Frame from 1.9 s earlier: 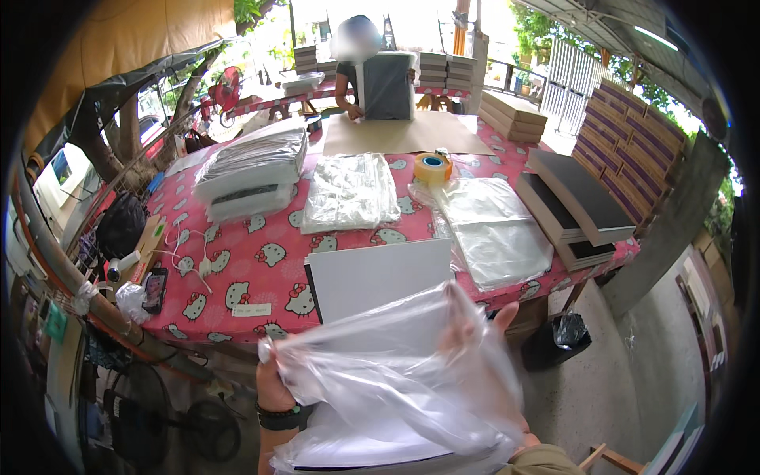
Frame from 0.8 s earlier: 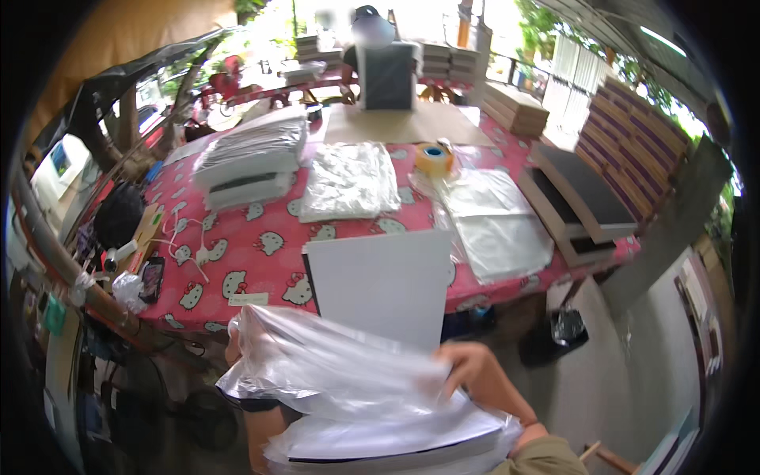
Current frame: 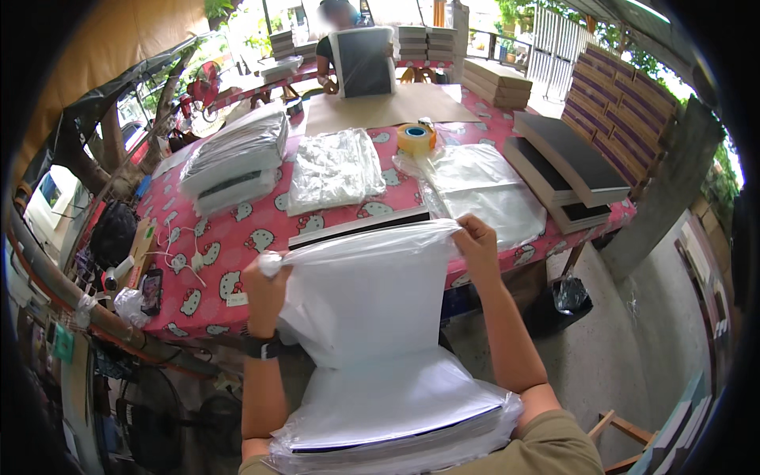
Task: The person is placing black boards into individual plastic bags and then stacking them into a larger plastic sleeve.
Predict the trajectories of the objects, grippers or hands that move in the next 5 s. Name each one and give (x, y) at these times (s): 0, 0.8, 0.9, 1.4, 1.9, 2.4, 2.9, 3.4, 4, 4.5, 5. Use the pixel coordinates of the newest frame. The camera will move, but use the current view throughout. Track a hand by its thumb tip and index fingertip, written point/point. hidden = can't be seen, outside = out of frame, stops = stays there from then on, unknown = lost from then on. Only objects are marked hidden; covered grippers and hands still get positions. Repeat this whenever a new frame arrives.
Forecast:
clear plastic bag: (366, 273) (376, 311) (385, 361) (396, 401) (381, 409) (388, 409) stops
black and white board: (370, 291) (376, 316) (385, 367) (396, 401) (381, 409) (388, 409) stops
bunch of plastic bags: (285, 291) (300, 360) (296, 354) (317, 363) (258, 342) (332, 330) (355, 321) (356, 323) (358, 327) (349, 332) (354, 334)
left hand: (289, 263)/(284, 253) (295, 338)/(288, 343) (300, 375)/(298, 373) (329, 364)/(325, 363) (233, 324)/(221, 308) (320, 309)/(316, 265) (350, 305)/(352, 304) (354, 304)/(360, 300) (350, 309)/(355, 301) (343, 310)/(350, 308) (353, 318)/(359, 323)
right hand: (453, 230)/(447, 228) (464, 300)/(462, 294) (464, 337)/(460, 335) (438, 338)/(439, 334) (427, 409)/(384, 407) (346, 320)/(339, 297) (366, 302)/(368, 296) (367, 301)/(371, 300) (367, 304)/(371, 304) (364, 310)/(369, 309) (378, 291)/(381, 297)

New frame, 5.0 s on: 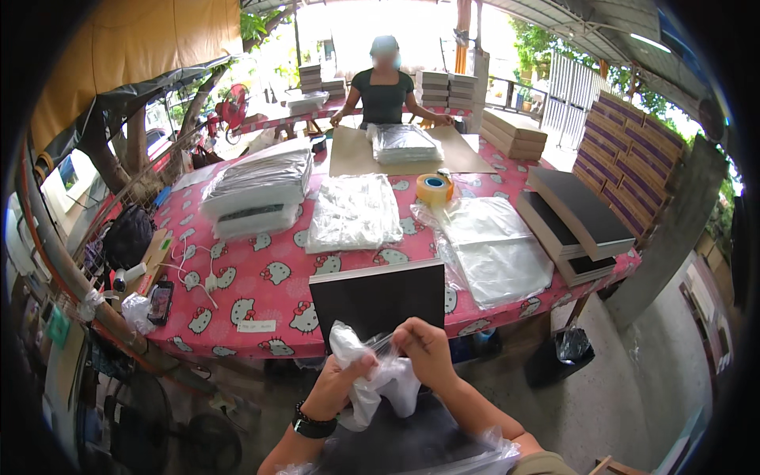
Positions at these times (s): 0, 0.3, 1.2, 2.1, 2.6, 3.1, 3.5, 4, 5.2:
bunch of plastic bags: (366, 373) (369, 376) (272, 362) (254, 345) (267, 359) (299, 352) (306, 387) (303, 405) (263, 359)
clear plastic bag: (387, 347) (382, 348) (459, 327) (354, 403) (369, 355) (396, 325) (389, 325) (389, 413) (404, 435)
black and white board: (378, 303) (378, 303) (378, 303) (378, 303) (378, 303) (394, 350) (389, 334) (389, 412) (404, 435)
left hand: (367, 358)/(371, 363) (359, 355)/(369, 363) (395, 406)/(369, 335) (266, 371)/(283, 356) (274, 334)/(279, 316) (296, 338)/(294, 315) (310, 366)/(310, 362) (304, 416)/(303, 417) (258, 337)/(261, 326)
right hand: (392, 335)/(394, 341) (404, 336)/(401, 341) (384, 383)/(375, 377) (464, 428)/(440, 420) (454, 336)/(437, 320) (465, 319)/(461, 311) (461, 340)/(450, 334) (465, 403)/(458, 395) (412, 414)/(403, 411)

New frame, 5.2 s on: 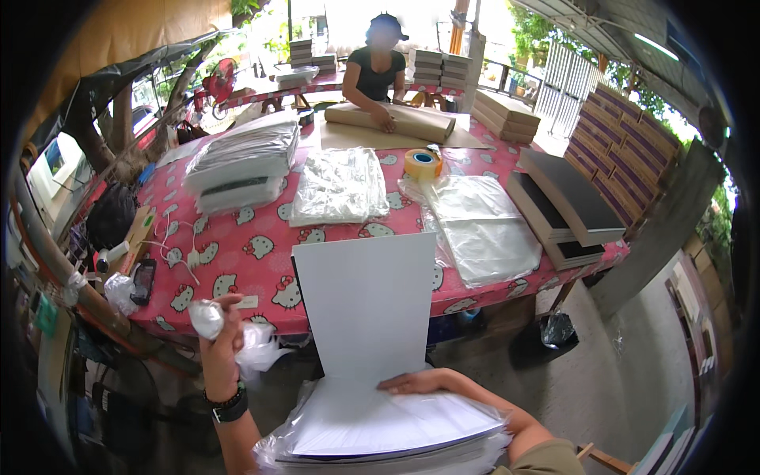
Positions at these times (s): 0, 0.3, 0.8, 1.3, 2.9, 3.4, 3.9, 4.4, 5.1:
bunch of plastic bags: (240, 338) (317, 337) (342, 331) (334, 322) (272, 331) (243, 348) (262, 350) (205, 344) (286, 321)
clear plastic bag: hidden hidden hidden hidden (359, 336) (416, 321) (354, 378) (329, 393) (359, 276)
left hand: (234, 316)/(237, 305) (294, 296)/(320, 273) (342, 314)/(345, 311) (345, 320)/(345, 308) (279, 319)/(287, 320) (291, 357)/(279, 334) (254, 386)/(275, 391) (220, 356)/(239, 339) (281, 285)/(271, 252)
right hand: (395, 393)/(384, 390) (363, 340)/(361, 332) (363, 312)/(364, 312) (356, 323)/(358, 315) (455, 287)/(445, 308) (368, 343)/(361, 339) (452, 391)/(430, 385) (469, 421)/(400, 418) (439, 265)/(435, 247)

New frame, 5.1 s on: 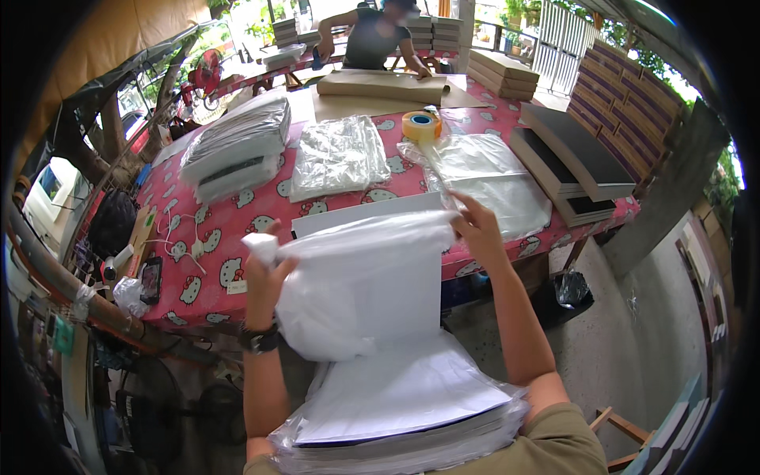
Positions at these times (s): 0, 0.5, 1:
bunch of plastic bags: (297, 297) (295, 332) (320, 353)
clear plastic bag: (368, 243) (382, 281) (399, 398)
black and white board: (380, 275) (388, 304) (399, 396)
left hand: (288, 260)/(275, 227) (288, 294)/(291, 296) (331, 365)/(333, 356)
right hand: (452, 227)/(446, 208) (464, 261)/(453, 258) (450, 344)/(443, 339)

